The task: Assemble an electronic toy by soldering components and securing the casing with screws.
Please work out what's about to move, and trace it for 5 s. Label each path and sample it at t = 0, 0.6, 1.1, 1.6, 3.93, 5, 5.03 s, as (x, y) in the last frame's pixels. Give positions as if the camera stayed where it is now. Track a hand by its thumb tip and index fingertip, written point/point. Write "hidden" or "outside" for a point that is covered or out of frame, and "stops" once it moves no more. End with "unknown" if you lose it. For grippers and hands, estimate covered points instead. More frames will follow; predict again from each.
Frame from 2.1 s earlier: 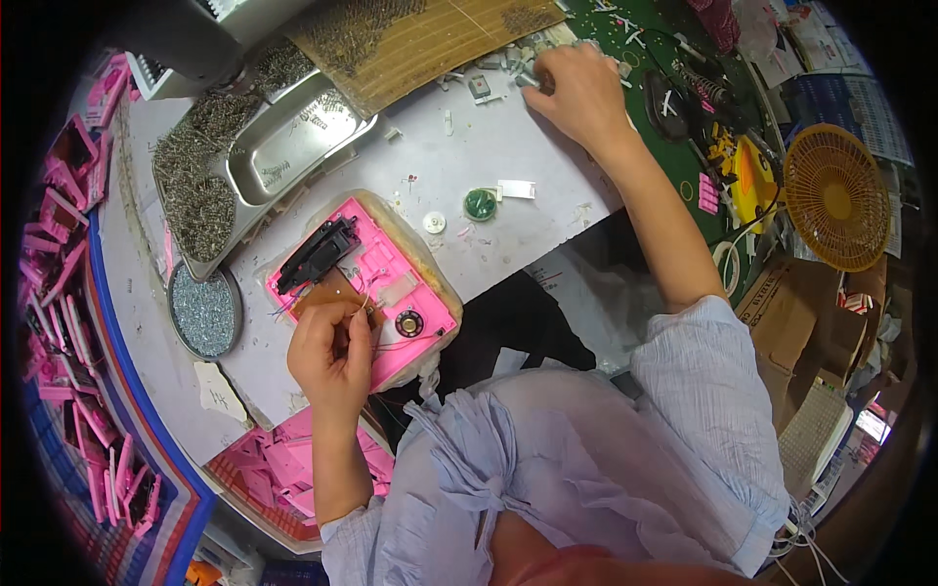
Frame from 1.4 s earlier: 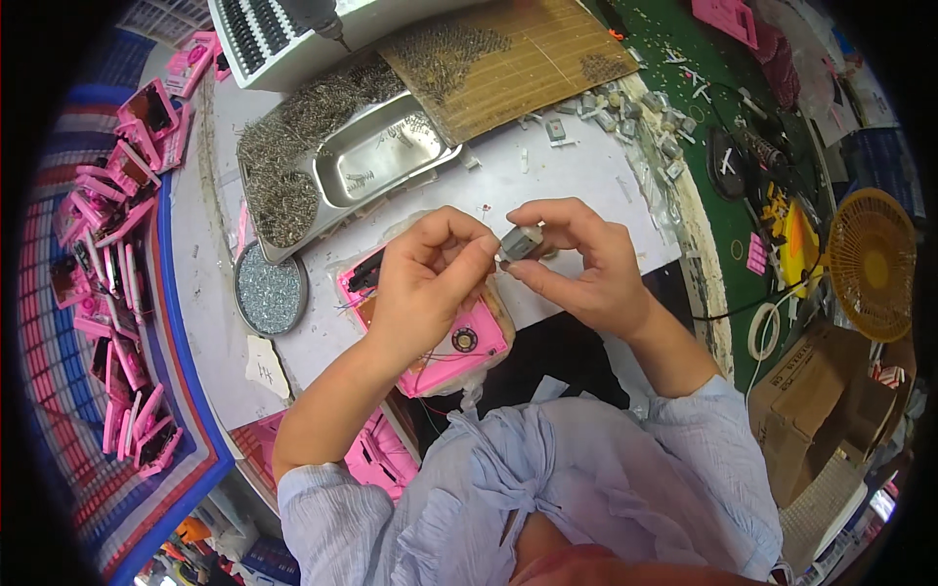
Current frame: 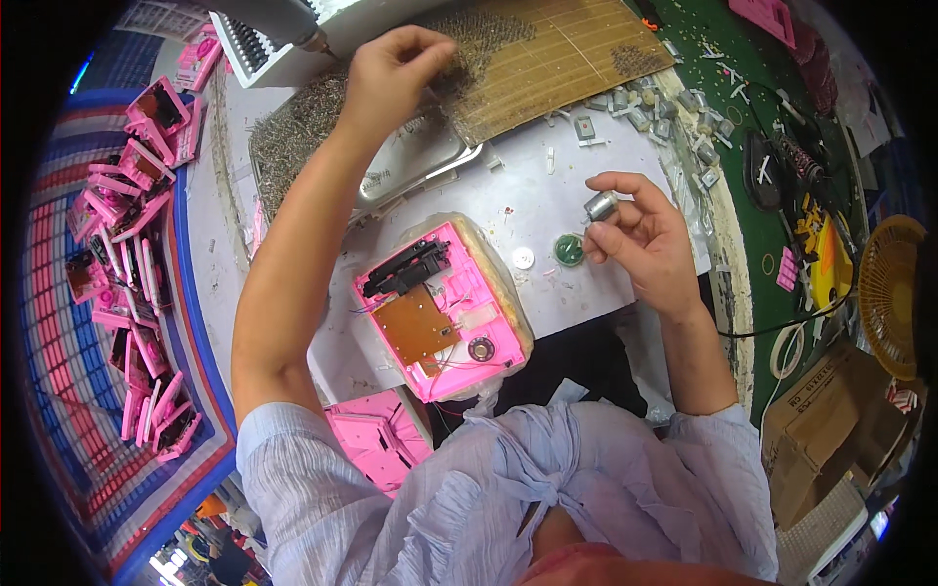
small silver DC motor: (601, 207) (600, 238) (553, 285) (496, 339) (470, 279) hidden hidden
left hand: (450, 55)/(450, 53) (431, 303)/(440, 291) (474, 362)/(471, 343) (482, 363)/(466, 342) (458, 361)/(463, 332) (428, 397)/(426, 373) (419, 396)/(416, 375)
right hand: (591, 236)/(586, 187) (606, 254)/(587, 218) (589, 250)/(564, 221) (501, 361)/(470, 317) (483, 283)/(469, 266) (433, 309)/(410, 306) (432, 309)/(413, 305)

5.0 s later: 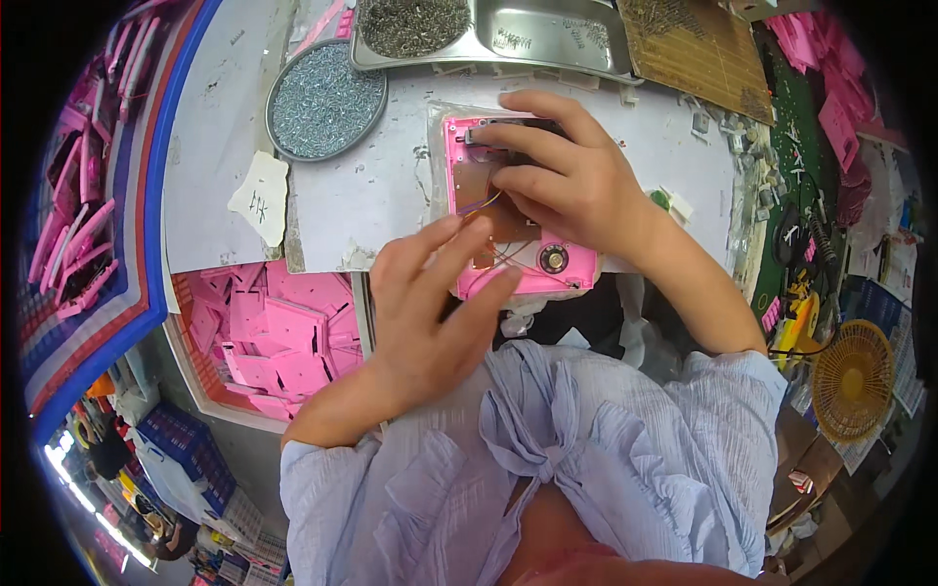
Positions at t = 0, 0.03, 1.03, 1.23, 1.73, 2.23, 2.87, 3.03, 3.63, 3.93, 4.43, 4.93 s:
black soldering iron: hidden hidden hidden (825, 257) (823, 337) (691, 269) (680, 255) (679, 253) (683, 260) (697, 262) stops
left hand: (477, 291)/(506, 257) (469, 285)/(498, 254) (549, 188)/(550, 177) (554, 193)/(558, 183) (548, 196)/(551, 187) (552, 198)/(553, 189) (553, 187)/(554, 177) stops
right hand: (519, 193)/(509, 176) (521, 192)/(516, 175) (647, 208)/(659, 203) (801, 283)/(798, 278) (832, 349)/(828, 336) (653, 268)/(675, 239) (632, 246)/(655, 222) (629, 246)/(656, 223) (636, 254)/(662, 231) (656, 261)/(688, 238) (655, 266)/(687, 243) (647, 269)/(681, 245)

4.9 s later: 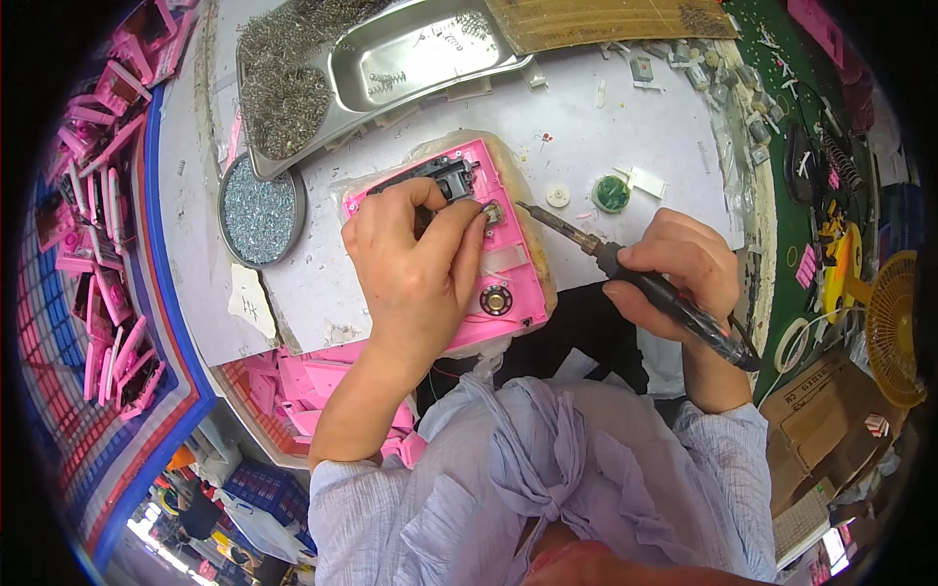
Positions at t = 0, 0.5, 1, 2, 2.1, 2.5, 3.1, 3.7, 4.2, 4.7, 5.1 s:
black soldering iron: (645, 281) (639, 278) (637, 282) (624, 276) (629, 275) (633, 273) (642, 265) (620, 253) (449, 165) (532, 182) (558, 262)
right hand: (600, 286)/(626, 252) (595, 282)/(620, 251) (594, 287)/(616, 255) (586, 282)/(606, 248) (590, 283)/(611, 246) (594, 281)/(614, 247) (602, 272)/(628, 238) (599, 254)/(619, 213) (429, 213)/(410, 118) (490, 214)/(489, 143) (539, 265)/(542, 230)

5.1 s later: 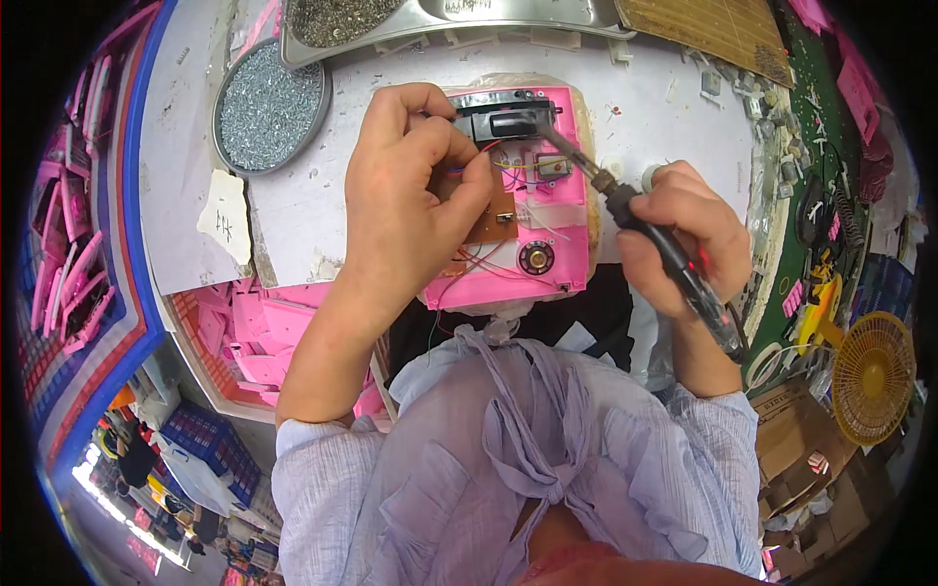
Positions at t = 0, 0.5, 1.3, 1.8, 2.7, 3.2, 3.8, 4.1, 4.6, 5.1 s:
black soldering iron: (649, 233) (637, 238) (617, 246) (634, 233) (626, 236) (623, 234) (638, 245) (654, 248) (697, 254) (606, 183)
left hand: (472, 160)/(463, 158) (478, 161)/(466, 159) (476, 160)/(467, 161) (477, 159)/(468, 160) (479, 157)/(464, 158) (480, 153)/(468, 153) (480, 152)/(466, 156) (480, 154)/(461, 150) (541, 231)/(553, 218) (528, 211)/(525, 199)

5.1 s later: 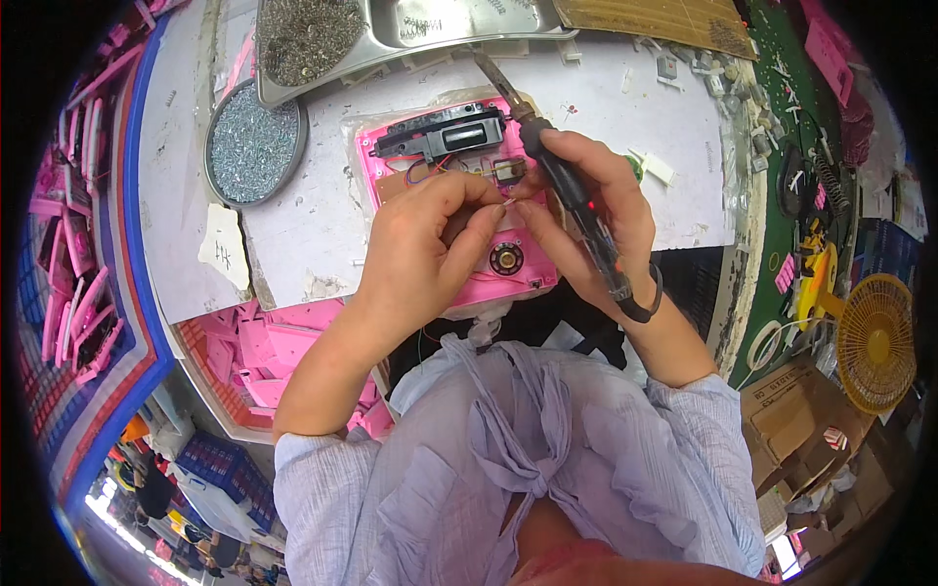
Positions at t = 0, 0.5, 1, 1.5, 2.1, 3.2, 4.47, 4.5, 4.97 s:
black soldering iron: (561, 179) (567, 186) (620, 225) (611, 263) (618, 261) (624, 270) (799, 282) (813, 286) (859, 266)
left hand: (493, 215)/(489, 204) (492, 214)/(486, 206) (490, 237)/(485, 227) (485, 250)/(481, 235) (487, 249)/(485, 231) (490, 253)/(494, 237) (478, 246)/(490, 232) (471, 246)/(483, 233) (446, 248)/(466, 229)
right hand: (523, 211)/(547, 132) (524, 207)/(550, 138) (591, 247)/(612, 197) (611, 277)/(604, 249) (616, 268)/(610, 240) (618, 281)/(609, 254) (786, 275)/(795, 258) (810, 276)/(818, 265) (850, 225)/(850, 225)

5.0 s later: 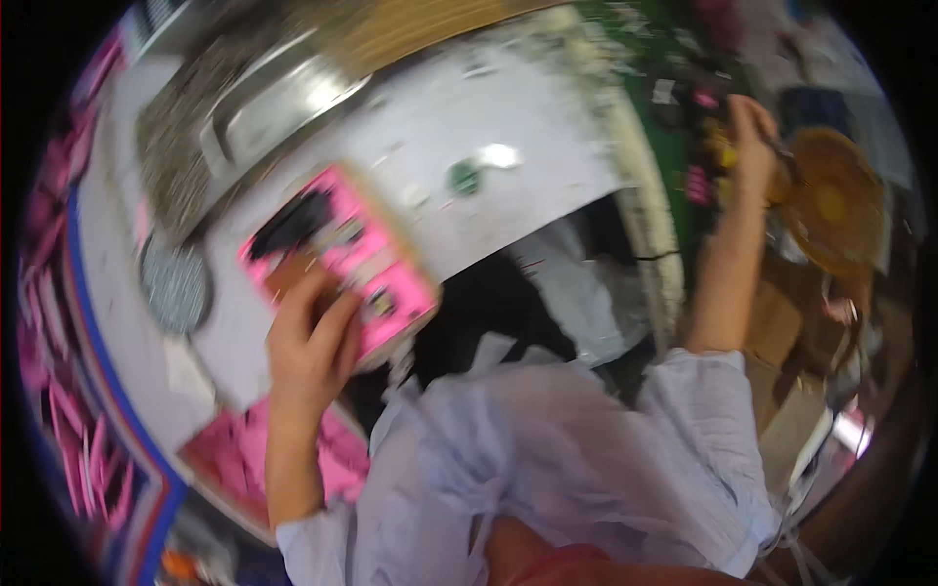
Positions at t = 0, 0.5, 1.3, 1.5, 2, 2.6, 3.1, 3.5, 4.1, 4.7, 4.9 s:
black soldering iron: (762, 135) (637, 72) (637, 72) (637, 72) (637, 72) (637, 72) (637, 72) hidden hidden hidden hidden
left hand: (342, 315)/(344, 295) (332, 323)/(331, 306) (358, 320)/(355, 293) (354, 324)/(351, 298) (330, 271)/(336, 238) (333, 270)/(347, 239) (346, 268)/(362, 226) (340, 273)/(355, 230) (334, 275)/(332, 254) (336, 262)/(335, 244) (335, 263)/(333, 243)
right hand: (735, 103)/(736, 102) (405, 319)/(411, 297) (402, 310)/(404, 299) (402, 310)/(405, 299) (367, 229)/(386, 209) (377, 218)/(388, 191) (386, 210)/(391, 205) (374, 221)/(384, 214) outside outside outside

